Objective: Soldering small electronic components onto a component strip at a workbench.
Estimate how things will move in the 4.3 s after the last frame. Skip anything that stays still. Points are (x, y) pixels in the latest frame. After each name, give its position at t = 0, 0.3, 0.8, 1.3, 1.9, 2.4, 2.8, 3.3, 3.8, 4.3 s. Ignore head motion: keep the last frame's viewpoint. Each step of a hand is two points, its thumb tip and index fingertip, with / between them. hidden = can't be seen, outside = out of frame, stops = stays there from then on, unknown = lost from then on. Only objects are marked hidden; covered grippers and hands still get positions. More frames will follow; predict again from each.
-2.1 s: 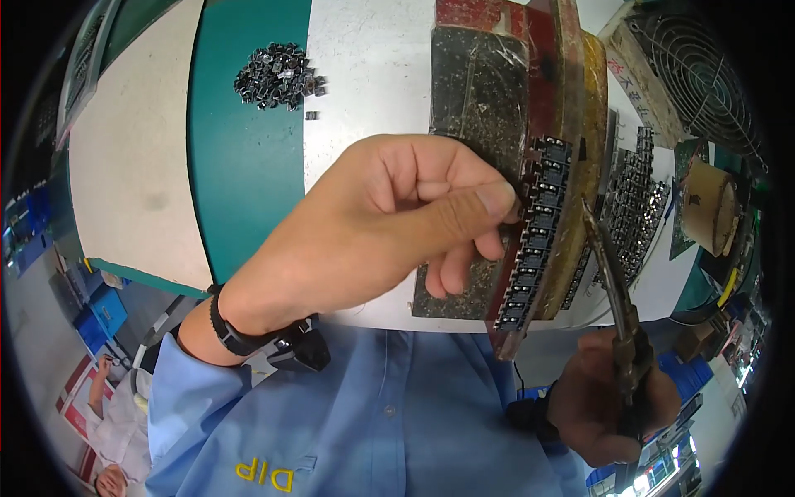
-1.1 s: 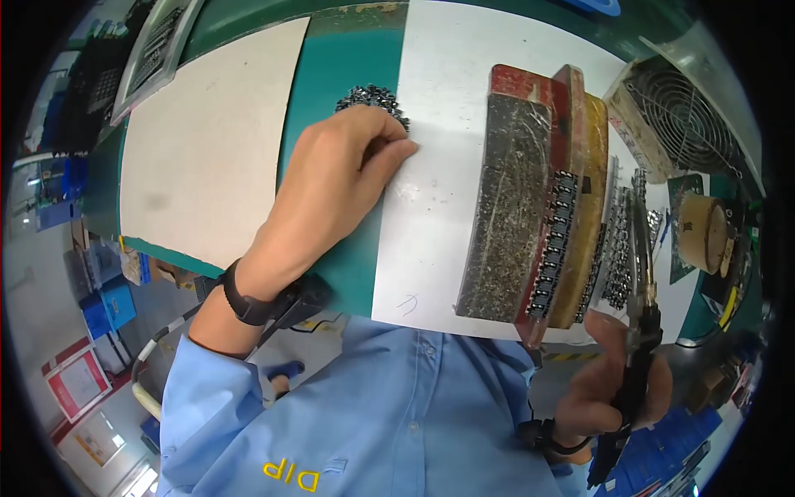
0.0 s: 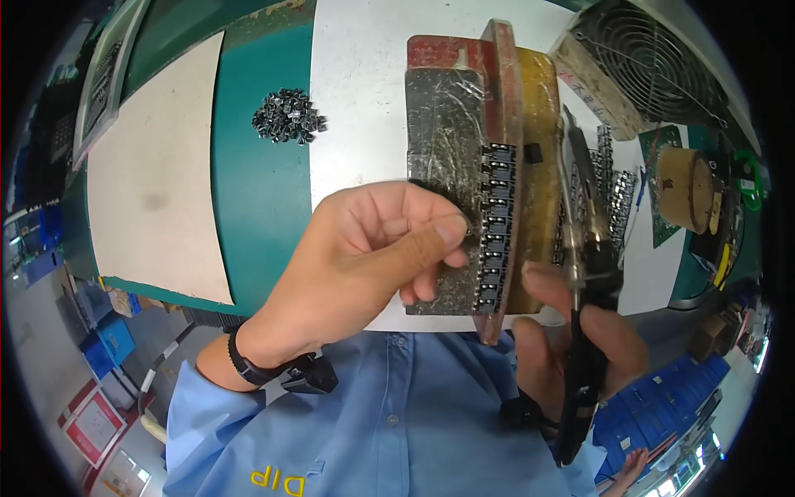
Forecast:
black-handled soldering iron with solder feed tube: (599, 263) (601, 266) (590, 268) (547, 278) (593, 317) (569, 334) (569, 334) (574, 336) (575, 342) (569, 297)
small metal electronic component: (470, 227) (479, 218) (488, 221) (487, 222) (485, 223) (484, 222) (484, 223) (487, 220) (488, 224) hidden
left hand: (457, 228)/(455, 239) (469, 219)/(465, 230) (471, 222)/(468, 233) (460, 226)/(461, 231) (472, 224)/(465, 233) (472, 223)/(466, 233) (472, 224)/(465, 234) (475, 222)/(468, 232) (476, 225)/(469, 235) (449, 214)/(444, 223)
right hand: (509, 337)/(569, 303) (539, 342)/(597, 287) (523, 352)/(578, 307) (479, 351)/(515, 312) (543, 401)/(597, 341) (574, 428)/(610, 354) (562, 431)/(609, 359) (570, 437)/(608, 354) (568, 438)/(609, 351) (532, 399)/(587, 319)

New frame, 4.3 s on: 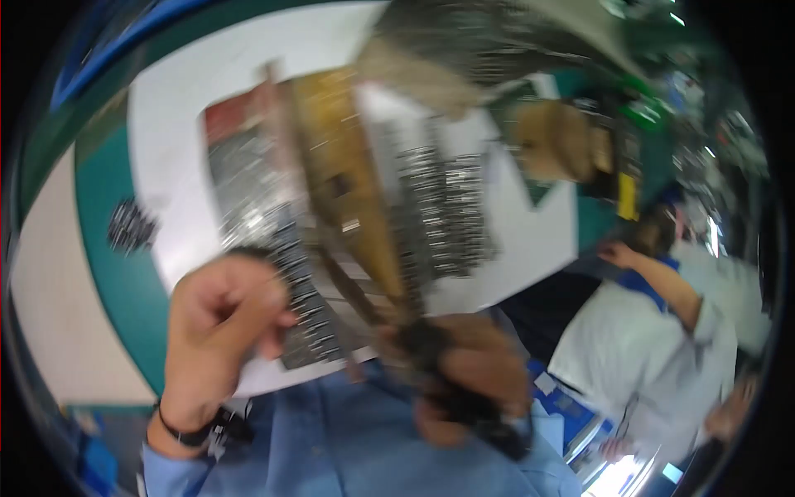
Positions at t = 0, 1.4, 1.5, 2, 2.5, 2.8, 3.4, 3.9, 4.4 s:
black-handled soldering iron with solder feed tube: (420, 342) (374, 327) (372, 323) (383, 310) (409, 307) (413, 326) (438, 320) (442, 336) (441, 341)
left hand: (282, 286)/(284, 293) (282, 267)/(286, 285) (281, 269)/(288, 280) (284, 266)/(291, 281) (286, 273)/(305, 277) (284, 282)/(303, 291) (291, 291)/(305, 294) (150, 316)/(156, 311) (125, 255)/(118, 241)
right hand: (411, 445)/(441, 365) (352, 340)/(367, 345) (350, 337)/(367, 343) (355, 340)/(378, 348) (355, 363)/(367, 331) (365, 397)/(395, 370) (392, 414)/(419, 374) (410, 392)/(430, 358) (409, 392)/(426, 356)

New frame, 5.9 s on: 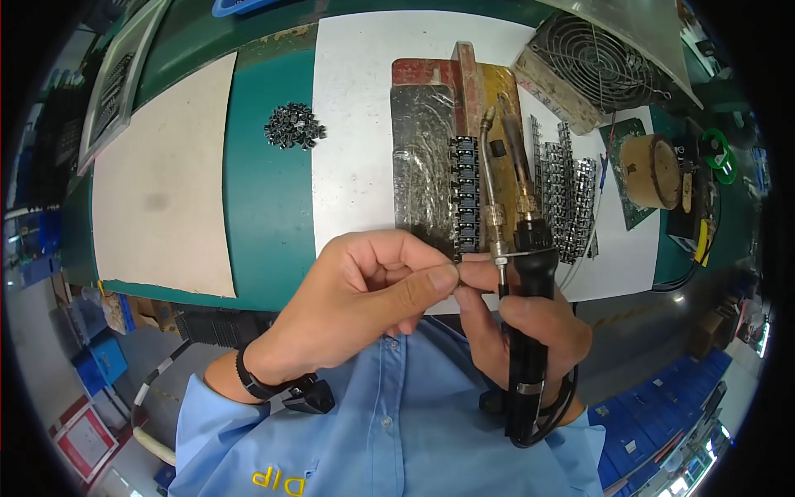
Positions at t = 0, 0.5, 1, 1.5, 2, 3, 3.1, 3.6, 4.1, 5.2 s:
black-handled soldering iron with solder feed tube: (533, 239) (556, 226) (567, 233) (534, 227) (524, 214) (513, 217) (512, 216) (557, 236) (554, 304) (560, 328)
small metal electronic component: (457, 266) (444, 221) (456, 222) stops
left hand: (443, 270)/(450, 284) (436, 225)/(435, 237) (440, 223)/(439, 228) (445, 220)/(448, 227) stops
right hand: (465, 303)/(511, 292) (494, 305)/(539, 263) (502, 331)/(551, 273) (465, 303)/(509, 262) (466, 294)/(502, 258) (454, 284)/(492, 257) (454, 286)/(493, 257) (526, 332)/(574, 293) (552, 374)/(585, 313) (602, 356)/(599, 318)

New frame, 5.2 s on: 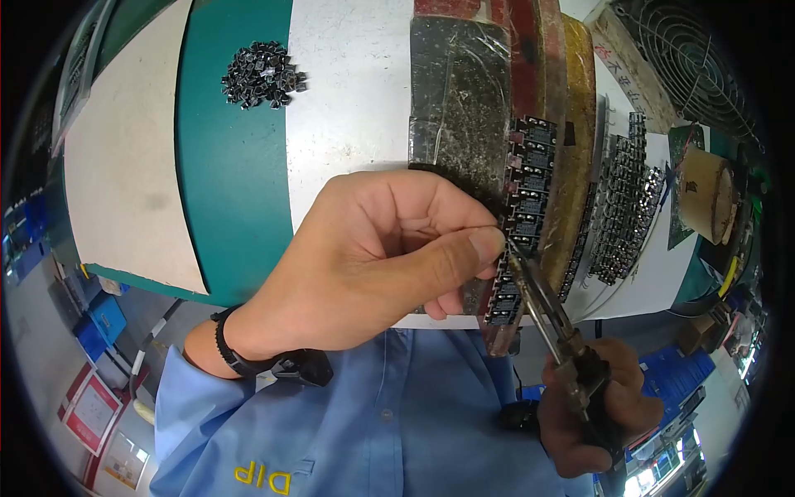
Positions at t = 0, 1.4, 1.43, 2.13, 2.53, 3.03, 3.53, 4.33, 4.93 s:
black-handled soldering iron with solder feed tube: (585, 367) (616, 373) (622, 379) (703, 321) (592, 370) (586, 365) (584, 369) (660, 344) (687, 330)
left hand: (484, 242)/(485, 244) (493, 243)/(491, 246) (494, 243)/(490, 248) (477, 224)/(486, 234) (481, 239)/(478, 241) (485, 248)/(481, 244) (483, 246)/(480, 240) (484, 254)/(483, 251) (486, 220)/(486, 238)
right hand: (619, 412)/(627, 365) (601, 450)/(652, 382) (608, 440)/(660, 379) (689, 402)/(704, 335) (579, 471)/(624, 392) (579, 468)/(622, 390) (570, 467)/(617, 391) (661, 424)/(674, 349) (678, 413)/(698, 351)

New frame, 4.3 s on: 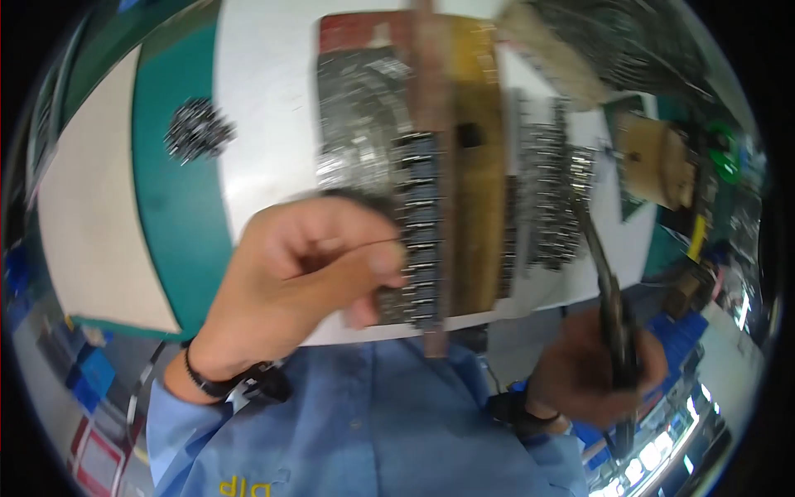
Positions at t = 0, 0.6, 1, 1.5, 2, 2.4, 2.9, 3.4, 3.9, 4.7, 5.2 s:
black-handled soldering iron with solder feed tube: (615, 317) (647, 296) (542, 358) (540, 348) (537, 354) (540, 354) (640, 282) (666, 277) (540, 352) (539, 349) (560, 340)
left hand: (395, 265)/(399, 262) (392, 234)/(401, 249) (393, 254)/(394, 251) (401, 259)/(397, 255) (401, 262)/(398, 254) (401, 260)/(398, 252) (374, 257)/(376, 251) (392, 240)/(404, 242) (400, 254)/(400, 251) stops
right hand: (633, 395)/(634, 318) (656, 380)/(665, 314) (565, 447)/(586, 368) (599, 383)/(579, 344) (558, 448)/(577, 367) (565, 450)/(587, 362) (641, 331)/(650, 298) (661, 340)/(676, 288) (540, 422)/(569, 366) (563, 396)/(565, 362) (553, 423)/(579, 346)

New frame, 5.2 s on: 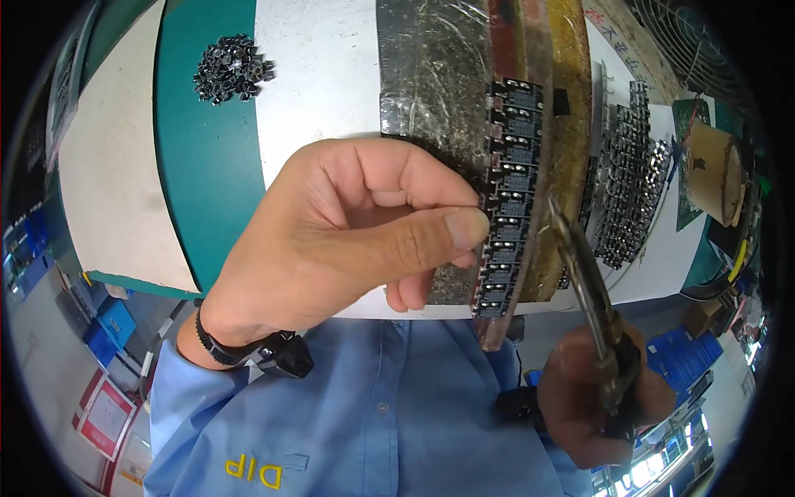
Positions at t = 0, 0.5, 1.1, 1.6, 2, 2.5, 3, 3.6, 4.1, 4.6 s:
black-handled soldering iron with solder feed tube: (621, 357) (598, 289) (586, 283) (594, 304) (597, 291) (591, 312) (560, 285) (644, 290) (622, 290) (629, 302)
small metal electronic component: hidden hidden hidden hidden (214, 100) (457, 353) (454, 348) (465, 254) (479, 240) hidden
small metal electronic component: hidden hidden hidden (208, 111) (272, 111) stops
left hand: (468, 228)/(461, 222) (463, 201)/(456, 213) (458, 196)/(458, 201) (199, 124)/(199, 120) (223, 118)/(208, 124) (435, 324)/(441, 345) (421, 344)/(437, 331) (444, 266)/(452, 265) (461, 242)/(459, 242) unknown
right hand: (595, 448)/(637, 366) (545, 393)/(613, 352) (488, 317)/(546, 343) (524, 359)/(567, 328) (528, 357)/(568, 329) (451, 350)/(543, 410) (461, 359)/(504, 370) (482, 350)/(561, 355) (526, 375)/(586, 367) (519, 411)/(588, 390)

